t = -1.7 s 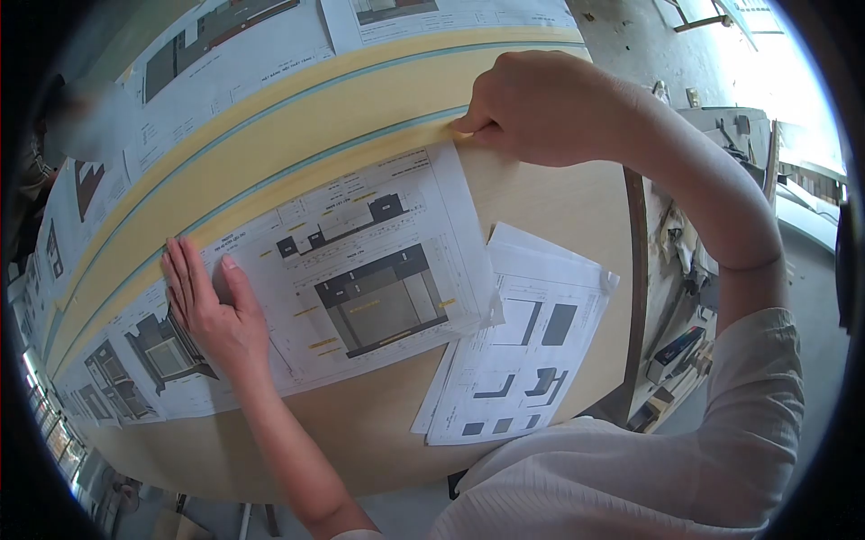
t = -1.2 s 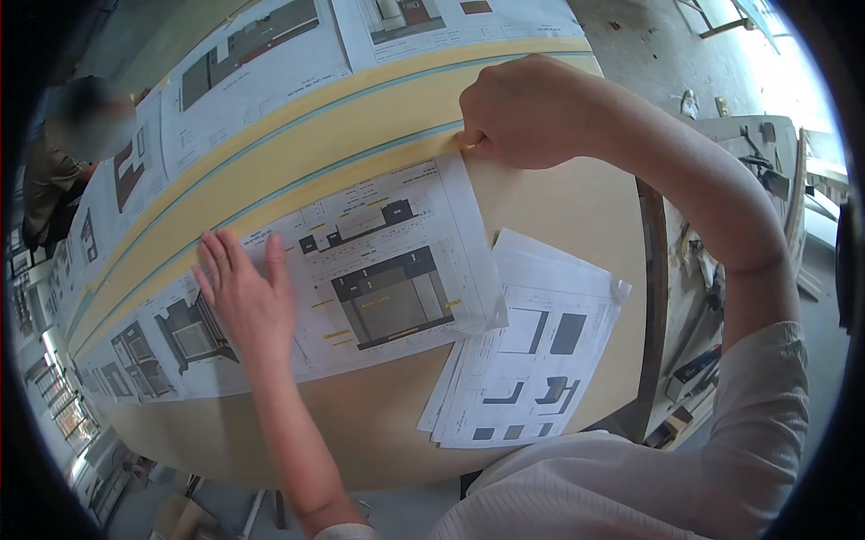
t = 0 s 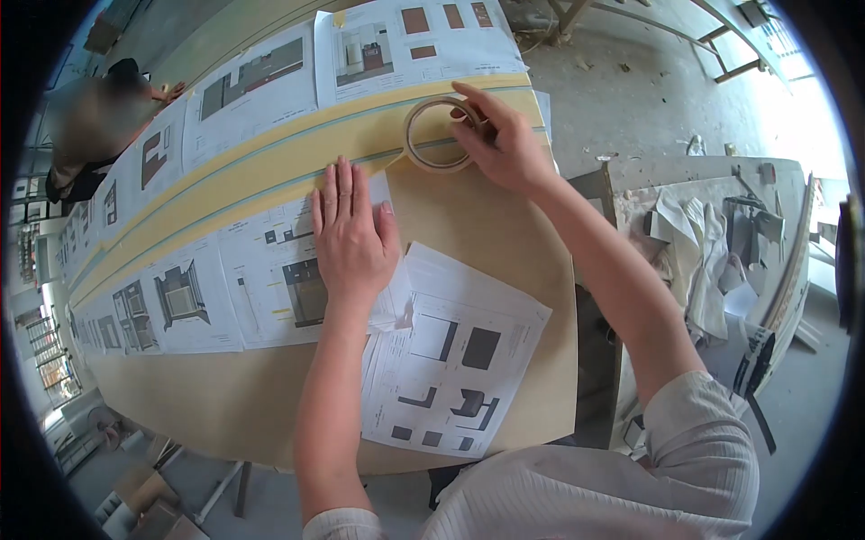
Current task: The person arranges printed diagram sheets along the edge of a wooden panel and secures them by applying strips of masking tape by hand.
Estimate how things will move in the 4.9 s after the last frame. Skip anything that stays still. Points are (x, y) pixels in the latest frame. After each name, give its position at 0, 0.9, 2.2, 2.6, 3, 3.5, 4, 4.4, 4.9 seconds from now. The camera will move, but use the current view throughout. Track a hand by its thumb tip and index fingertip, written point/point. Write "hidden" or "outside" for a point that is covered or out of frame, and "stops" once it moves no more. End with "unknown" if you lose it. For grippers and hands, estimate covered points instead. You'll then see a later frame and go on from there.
roll of masking tape: (441, 135) (369, 110) stops
sheet with chair diagrams: (449, 362) (449, 362) (449, 362) (487, 393) (516, 397) (515, 364) (503, 378) (543, 410) (526, 416)
sheet with five dark squares: hidden hidden hidden hidden hidden hidden hidden (492, 359) (503, 389)
left hand: (382, 207)/(355, 166) (383, 205)/(359, 161) outside (645, 303)/(657, 252) (501, 385)/(475, 375) (439, 382)/(428, 385) (412, 404)/(409, 392) (505, 450)/(474, 396) (525, 447)/(515, 427)
right hand: (452, 132)/(452, 88) (361, 92)/(368, 78) (535, 327)/(521, 328) (516, 331)/(520, 305) (583, 357)/(585, 333) (600, 337)/(598, 328) (593, 357)/(596, 310) (599, 362)/(595, 316) (603, 366)/(578, 375)

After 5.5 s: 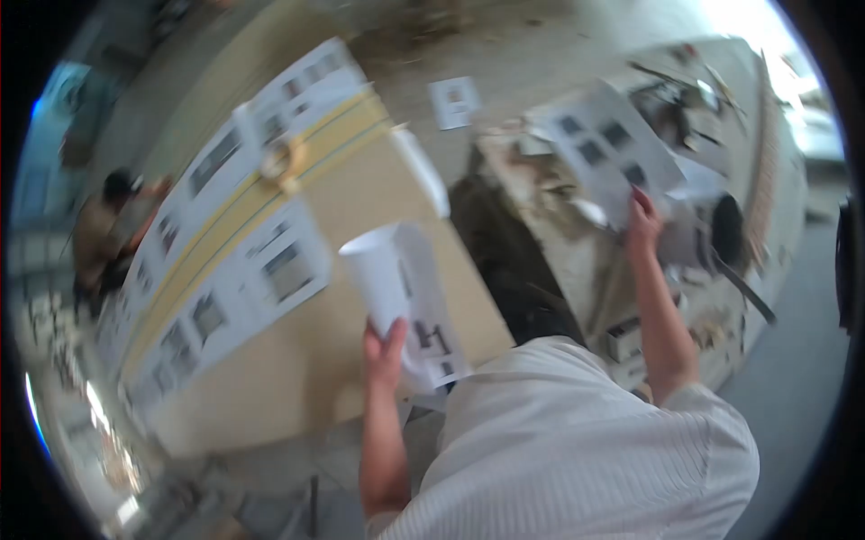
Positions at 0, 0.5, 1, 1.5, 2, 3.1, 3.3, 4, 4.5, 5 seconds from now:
sheet with chair diagrams: (409, 304) (423, 291) (382, 178) (370, 168) (369, 176) (383, 190) stops
left hand: (398, 321)/(388, 306) (367, 274)/(412, 272) (329, 207)/(307, 200) (370, 166)/(335, 165) (366, 177)/(329, 171) unknown
right hand: (631, 196)/(631, 186) (504, 219)/(504, 184) (447, 141)/(456, 150) (433, 135)/(434, 140) (432, 142)/(433, 146) (427, 144)/(430, 151) (426, 142)/(433, 150) (359, 94)/(360, 86) (284, 147)/(288, 125) (304, 154)/(296, 144)

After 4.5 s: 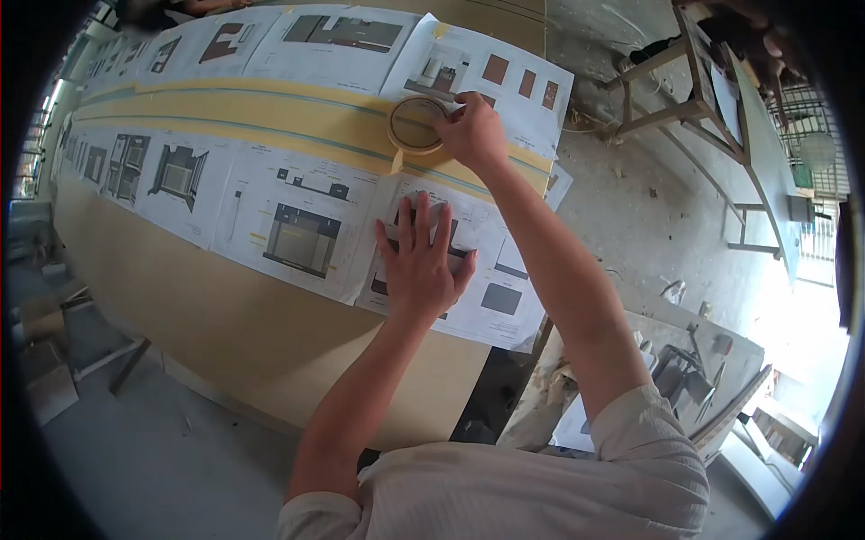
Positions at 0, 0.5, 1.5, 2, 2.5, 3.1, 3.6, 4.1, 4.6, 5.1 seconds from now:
roll of masking tape: (419, 126) (432, 160) (448, 174) (447, 180) (461, 190) (596, 237) (594, 240) hidden hidden hidden
right hand: (437, 120)/(460, 102) (457, 168)/(460, 146) (471, 190)/(473, 176) (470, 194)/(471, 180) (478, 205)/(481, 189) (578, 241)/(580, 228) (580, 235)/(586, 237) (566, 237)/(583, 248) (566, 236)/(580, 248) (554, 235)/(567, 247)

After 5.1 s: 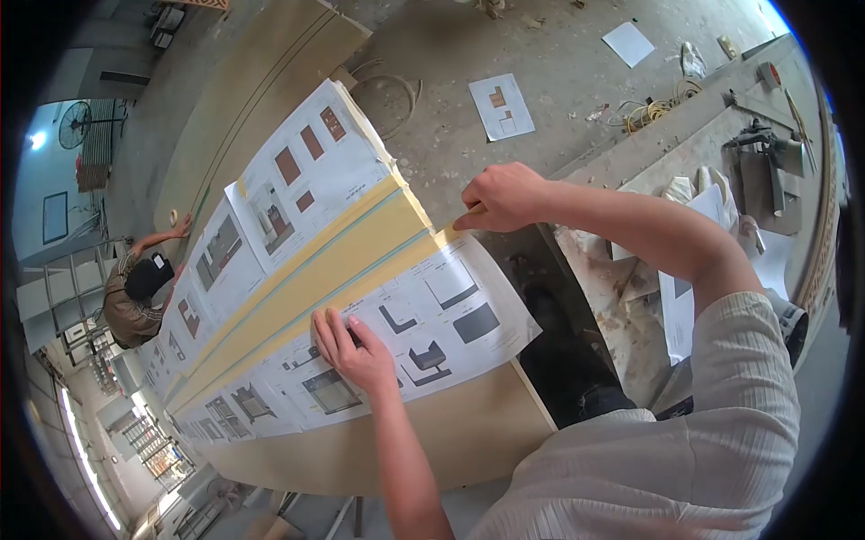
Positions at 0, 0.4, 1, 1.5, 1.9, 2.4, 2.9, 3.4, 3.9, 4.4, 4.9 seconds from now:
roll of masking tape: hidden hidden hidden (523, 216) (617, 306) (701, 300) (691, 303) (580, 534) (521, 538) (494, 498) (500, 446)
left hand: (353, 320)/(330, 310) (444, 243)/(378, 225) (439, 235)/(385, 213) (440, 240)/(387, 213) (430, 223)/(382, 201) (459, 392)/(401, 378) (439, 480)/(417, 466) (529, 522)/(526, 498) outside/(535, 530) (510, 504)/(508, 494) (496, 444)/(510, 443)
right hand: (462, 226)/(492, 213) (458, 231)/(475, 218) (449, 234)/(463, 232) (515, 222)/(526, 227) (624, 314)/(632, 319) (694, 302)/(691, 282) (669, 314)/(682, 293) (565, 529)/(621, 534) (543, 538)/outside (522, 503)/(522, 504) (480, 395)/(484, 383)

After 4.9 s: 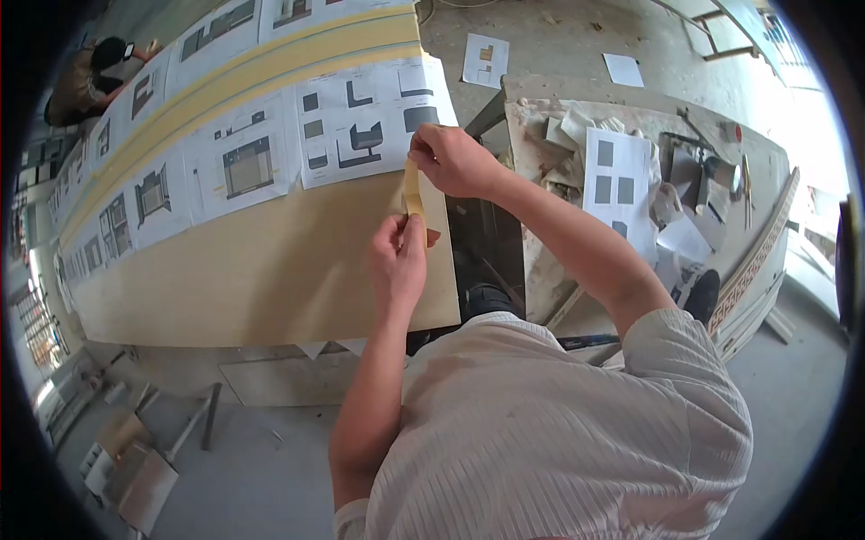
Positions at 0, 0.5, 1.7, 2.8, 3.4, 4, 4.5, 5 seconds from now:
roll of masking tape: (415, 223) (417, 224) (418, 232) (477, 249) (334, 308) (256, 308) (267, 264) (276, 256)
left hand: (414, 212)/(424, 228) (411, 205)/(416, 230) (415, 189)/(419, 202) (478, 217)/(472, 221) (316, 269)/(318, 277) (241, 271)/(248, 275) (256, 250)/(264, 233) (266, 243)/(275, 253)
right hand: (415, 155)/(420, 150) (419, 147)/(427, 146) (415, 164)/(421, 152) (420, 173)/(422, 153) (415, 177)/(405, 141) (304, 213)/(294, 181) (265, 211)/(275, 203) (293, 172)/(306, 168)

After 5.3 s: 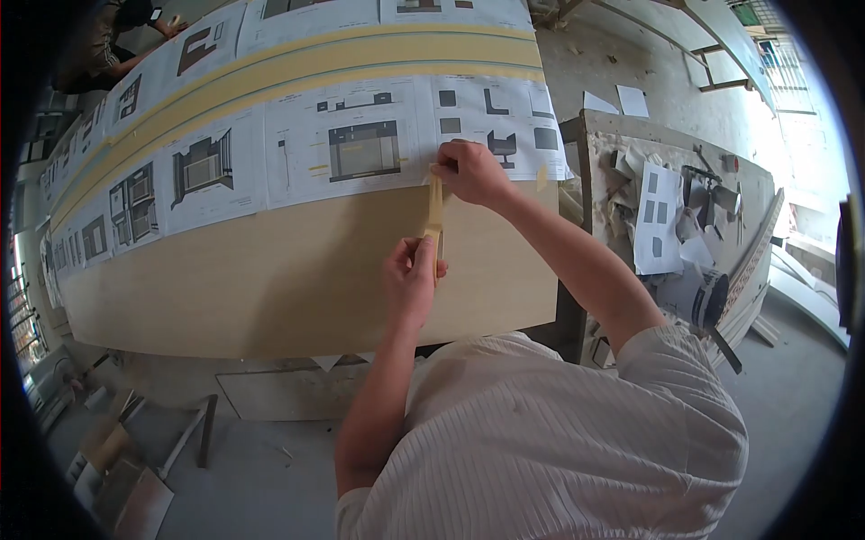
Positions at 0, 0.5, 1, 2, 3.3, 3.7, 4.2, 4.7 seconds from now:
roll of masking tape: (432, 254) (442, 259) (440, 257) (442, 297) (251, 275) (270, 267) (277, 262) (279, 259)
left hand: (428, 235)/(432, 251) (439, 234)/(442, 247) (432, 224)/(437, 235) (434, 260)/(429, 261) (240, 245)/(252, 270) (251, 236)/(269, 247) (253, 234)/(274, 240) (266, 223)/(277, 229)
right hand: (435, 169)/(445, 167) (440, 179)/(434, 167) (436, 196)/(434, 180) (438, 195)/(436, 175) (257, 205)/(267, 197) (259, 197)/(270, 187) (261, 221)/(263, 202) (262, 218)/(263, 202)

